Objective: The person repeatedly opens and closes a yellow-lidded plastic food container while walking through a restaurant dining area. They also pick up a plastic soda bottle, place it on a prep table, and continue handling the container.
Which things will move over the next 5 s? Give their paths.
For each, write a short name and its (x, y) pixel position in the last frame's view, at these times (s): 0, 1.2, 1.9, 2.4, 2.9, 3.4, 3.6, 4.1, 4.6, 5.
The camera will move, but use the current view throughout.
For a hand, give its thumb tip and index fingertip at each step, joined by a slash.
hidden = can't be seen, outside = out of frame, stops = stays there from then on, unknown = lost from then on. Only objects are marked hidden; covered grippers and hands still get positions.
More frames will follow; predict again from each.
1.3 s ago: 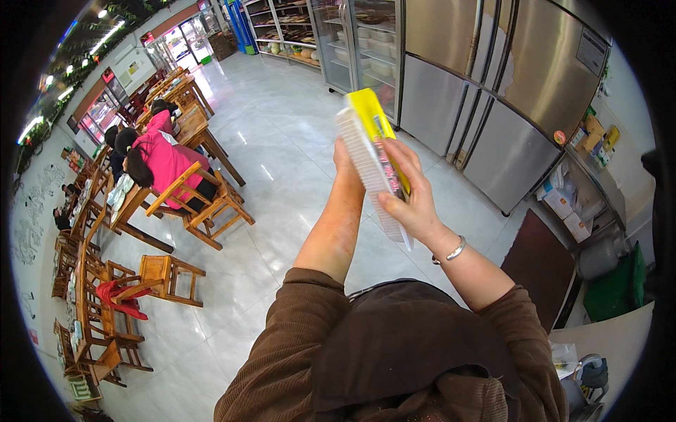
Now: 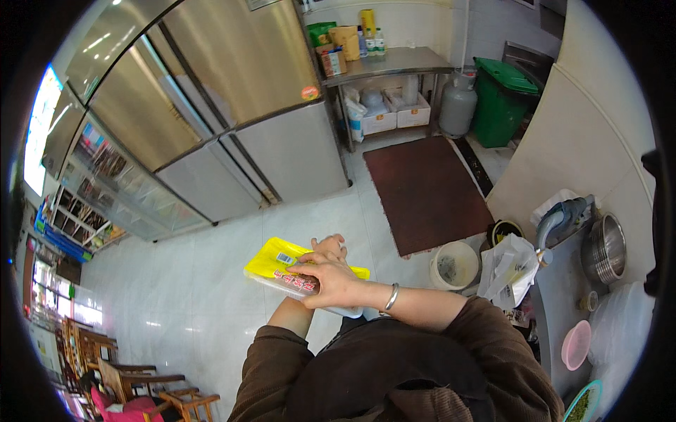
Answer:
clear plastic food container with yellow lid: (305, 279) (410, 104) (451, 64) (475, 73) (499, 113) (524, 108) (525, 113) (527, 124) (499, 139) (470, 153)
left hand: (341, 247)/(340, 239) (420, 122)/(421, 125) (435, 48)/(437, 49) (508, 61)/(510, 59) (535, 65)/(535, 63) (525, 55)/(525, 49) (521, 51)/(521, 47) (481, 42)/(483, 40) (436, 45)/(432, 41) (418, 65)/(417, 58)
right hand: (308, 305)/(291, 275) (406, 112)/(408, 99) (453, 60)/(449, 66) (485, 77)/(477, 70) (499, 114)/(493, 119) (521, 109)/(514, 111) (520, 112)/(514, 113) (511, 118)/(510, 121) (473, 131)/(481, 135) (443, 141)/(458, 147)

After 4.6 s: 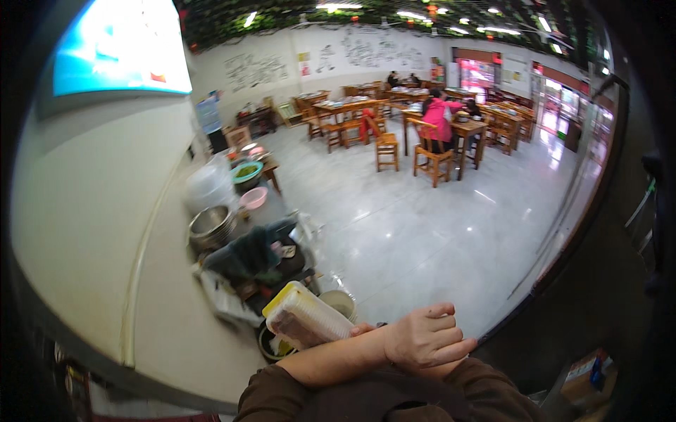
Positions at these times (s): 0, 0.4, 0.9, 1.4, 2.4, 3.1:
clear plastic food container with yellow lid: (309, 322) (352, 277) (363, 237) (381, 201) (396, 183) (439, 190)
left hand: (456, 343)/(466, 337) (455, 289)/(464, 290) (383, 172)/(385, 172) (369, 197)/(380, 194) (377, 190)/(378, 191) (452, 210)/(451, 209)
right hand: (348, 326)/(333, 339) (385, 285)/(366, 292) (379, 233)/(362, 233) (374, 222)/(383, 199) (408, 177)/(391, 184) (431, 204)/(435, 184)

